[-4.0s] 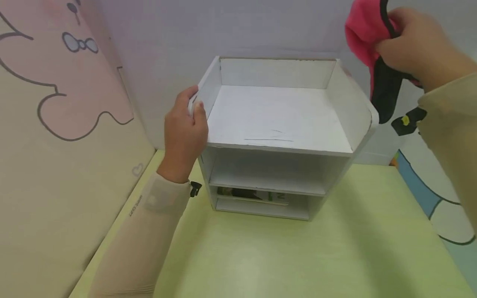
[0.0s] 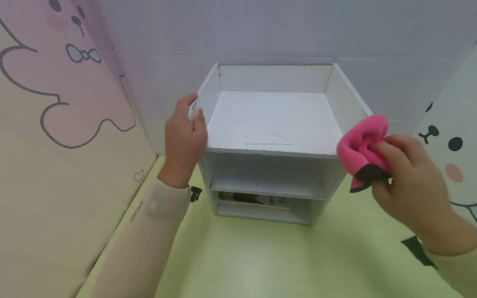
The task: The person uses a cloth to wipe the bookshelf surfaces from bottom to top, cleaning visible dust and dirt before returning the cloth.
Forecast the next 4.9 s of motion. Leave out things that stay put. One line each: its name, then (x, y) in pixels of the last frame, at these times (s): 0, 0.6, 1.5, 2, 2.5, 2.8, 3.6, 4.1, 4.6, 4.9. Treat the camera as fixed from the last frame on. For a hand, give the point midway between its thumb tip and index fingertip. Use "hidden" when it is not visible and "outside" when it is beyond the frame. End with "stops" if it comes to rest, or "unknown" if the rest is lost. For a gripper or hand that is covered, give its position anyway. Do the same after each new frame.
pink and black cloth: (363, 151) (345, 181) (328, 208) (319, 222) (312, 227) (309, 230) (304, 231) (293, 227) (285, 225) (302, 225)
right hand: (376, 157) (354, 185) (335, 211) (326, 221) (316, 234) (314, 237) (312, 239) (299, 236) (293, 227) (308, 222)

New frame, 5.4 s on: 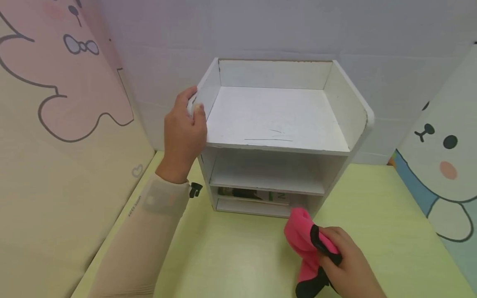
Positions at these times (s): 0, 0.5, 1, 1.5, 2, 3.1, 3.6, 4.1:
pink and black cloth: (307, 243) (317, 236) (285, 232) (266, 230) (256, 238) (194, 213) (197, 216) (195, 219)
left hand: (197, 96) (200, 146) (265, 211) (268, 221) (256, 228) (190, 212) (193, 209) (195, 208)
right hand: (316, 241) (325, 234) (296, 232) (272, 241) (284, 230) (362, 206) (356, 220) (346, 216)

